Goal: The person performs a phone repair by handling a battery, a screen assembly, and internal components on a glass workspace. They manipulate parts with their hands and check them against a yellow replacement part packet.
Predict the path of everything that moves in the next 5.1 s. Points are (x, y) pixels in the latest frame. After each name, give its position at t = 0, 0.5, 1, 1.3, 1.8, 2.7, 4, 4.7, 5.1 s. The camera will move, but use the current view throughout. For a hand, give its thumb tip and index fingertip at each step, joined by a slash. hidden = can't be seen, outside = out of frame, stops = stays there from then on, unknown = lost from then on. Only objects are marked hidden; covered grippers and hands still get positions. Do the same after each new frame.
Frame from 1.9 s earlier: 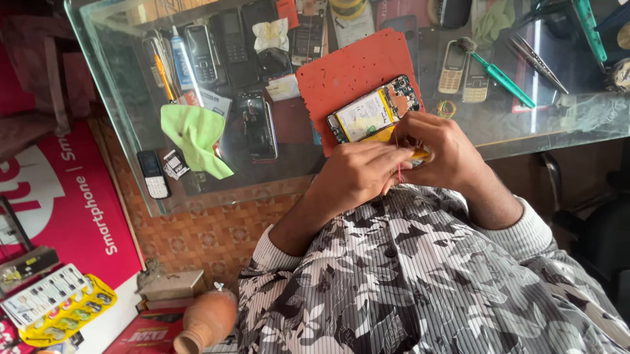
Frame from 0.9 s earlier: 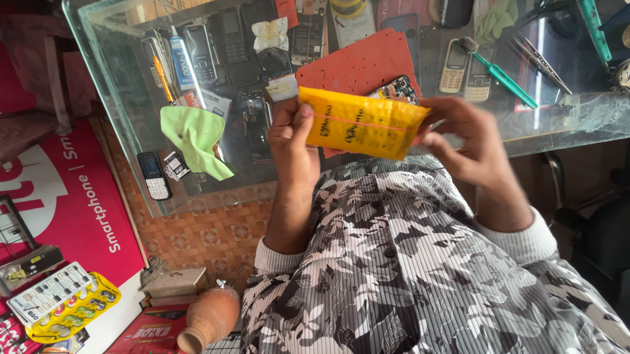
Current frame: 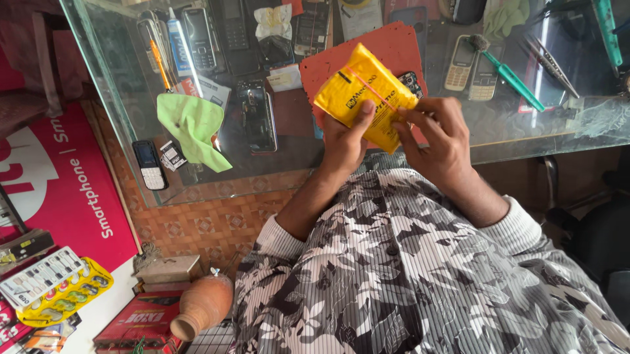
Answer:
yellow padded packet: (366, 98) (302, 92) (366, 112) (390, 117) (409, 125) (333, 95) (346, 92) (325, 95) (475, 40)
red rubber band: (372, 90) (343, 114) (375, 113) hidden hidden hidden (349, 87) (321, 78) hidden
small black phone: (468, 10) (468, 10) (468, 10) (468, 10) (468, 10) outside hidden (187, 141) (187, 141)
left hand: (372, 102)/(372, 70) (277, 76)/(290, 48) (358, 94)/(371, 80) (397, 127)/(396, 109) (406, 142)/(408, 122) (324, 87)/(296, 66) (223, 133)/(196, 131) (309, 114)/(295, 98) (311, 104)/(310, 94)
right hand: (399, 122)/(408, 108) (402, 140)/(412, 138) (405, 128)/(416, 120) (401, 118)/(411, 118) (420, 124)/(429, 123) outside (316, 150)/(307, 126) (327, 114)/(340, 55) (494, 32)/outside

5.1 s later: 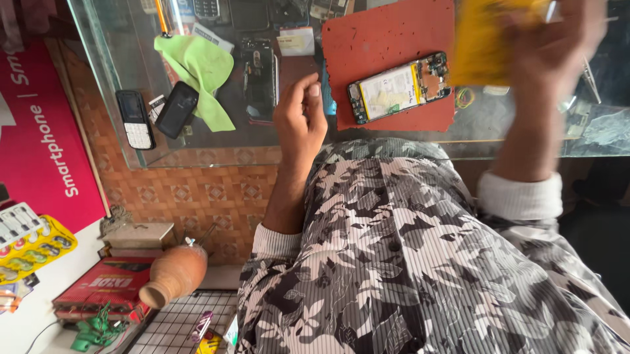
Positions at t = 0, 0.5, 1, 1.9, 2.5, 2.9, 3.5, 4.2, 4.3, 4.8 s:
yellow padded packet: (494, 39) (542, 51) (559, 51) (418, 61) (408, 44) (415, 48) (423, 44) (414, 29) (409, 33) (417, 49)
opened smartphone with exposed battery: (399, 88) (397, 91) (384, 100) (337, 70) (448, 63) (444, 91) (433, 60) (438, 38) (436, 41) (429, 57)
red rubber band: hidden hidden hidden hidden (424, 37) (423, 20) (429, 38) (435, 29) (433, 34) (424, 37)
left hand: (317, 87)/(316, 76) (380, 130)/(362, 76) (358, 117)/(356, 105) (320, 94)/(321, 87) (419, 97)/(408, 91) (410, 66)/(401, 64) (416, 88)/(410, 84) (391, 81)/(386, 62) (395, 62)/(377, 32) (413, 75)/(409, 54)
right hand: (514, 33)/(551, 1) (572, 37)/(594, 30) (605, 33)/(585, 36) (452, 56)/(464, 36) (451, 75)/(461, 53) (453, 91)/(451, 74) (439, 65)/(441, 46) (440, 45)/(447, 31) (439, 49)/(445, 32) (445, 65)/(477, 31)

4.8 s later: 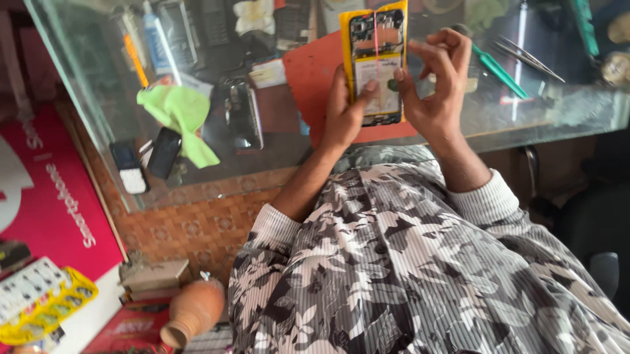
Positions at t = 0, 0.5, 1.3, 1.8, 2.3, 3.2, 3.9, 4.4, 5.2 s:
yellow padded packet: (372, 61) (360, 70) (183, 148) (176, 179) (317, 148) (437, 57) (439, 46) (385, 51) (359, 56)
opened smartphone with exposed battery: (377, 69) (352, 82) (181, 160) (175, 190) (313, 159) (437, 62) (440, 52) (382, 55) (367, 61)
red rubber band: (376, 49) (349, 65) (164, 156) (159, 189) (314, 146) (449, 50) (449, 32) hidden hidden
orange and white Mercury packet: hidden hidden hidden hidden hidden (218, 117) (228, 215) (340, 104) (419, 62)
left hand: (373, 85)/(368, 66) (351, 85)/(349, 70) (177, 165)/(158, 150) (165, 197)/(152, 181) (301, 166)/(299, 141) (198, 123)/(189, 120) (220, 223)/(216, 210) (292, 136)/(288, 121) (384, 71)/(354, 58)
right hand: (400, 71)/(420, 38) (482, 84)/(485, 42) (415, 145)/(414, 141) (393, 146)/(403, 143) (353, 163)/(339, 138) (446, 52)/(452, 36) (445, 39)/(446, 31) (401, 67)/(412, 44) (424, 63)/(421, 49)

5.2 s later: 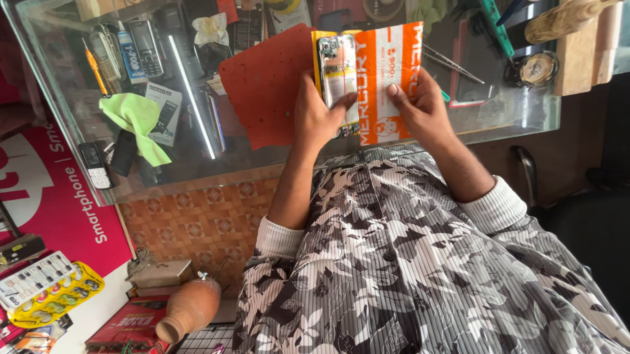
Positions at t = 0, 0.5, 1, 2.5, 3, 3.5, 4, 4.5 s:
yellow padded packet: (330, 79) (445, 35) (612, 88) hidden hidden outside (626, 26) outside
opened smartphone with exposed battery: (338, 84) hidden hidden hidden hidden hidden hidden outside
orange and white Mercury packet: (387, 85) (405, 77) (615, 129) (619, 31) outside outside outside hidden
left hand: (354, 93)/(327, 80) (407, 90)/(406, 75) (581, 139)/(588, 111) (595, 148)/(583, 131) stops
right hand: (390, 87)/(389, 71) (436, 90)/(461, 50) (606, 144)/(615, 131) outside outside outside outside outside

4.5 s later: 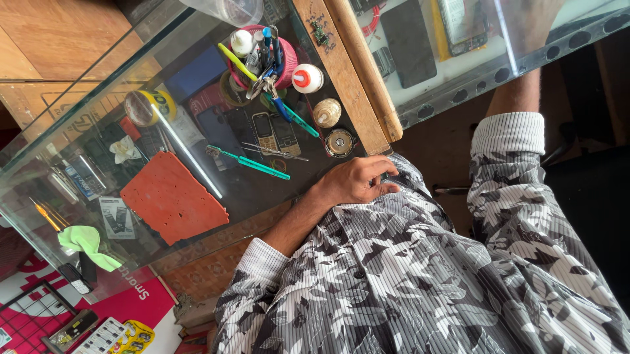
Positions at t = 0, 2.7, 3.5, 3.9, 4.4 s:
left hand: (398, 194)/(394, 175) (456, 170)/(447, 154) (230, 236)/(237, 238) (223, 263)/(227, 264) (195, 196)/(145, 206)

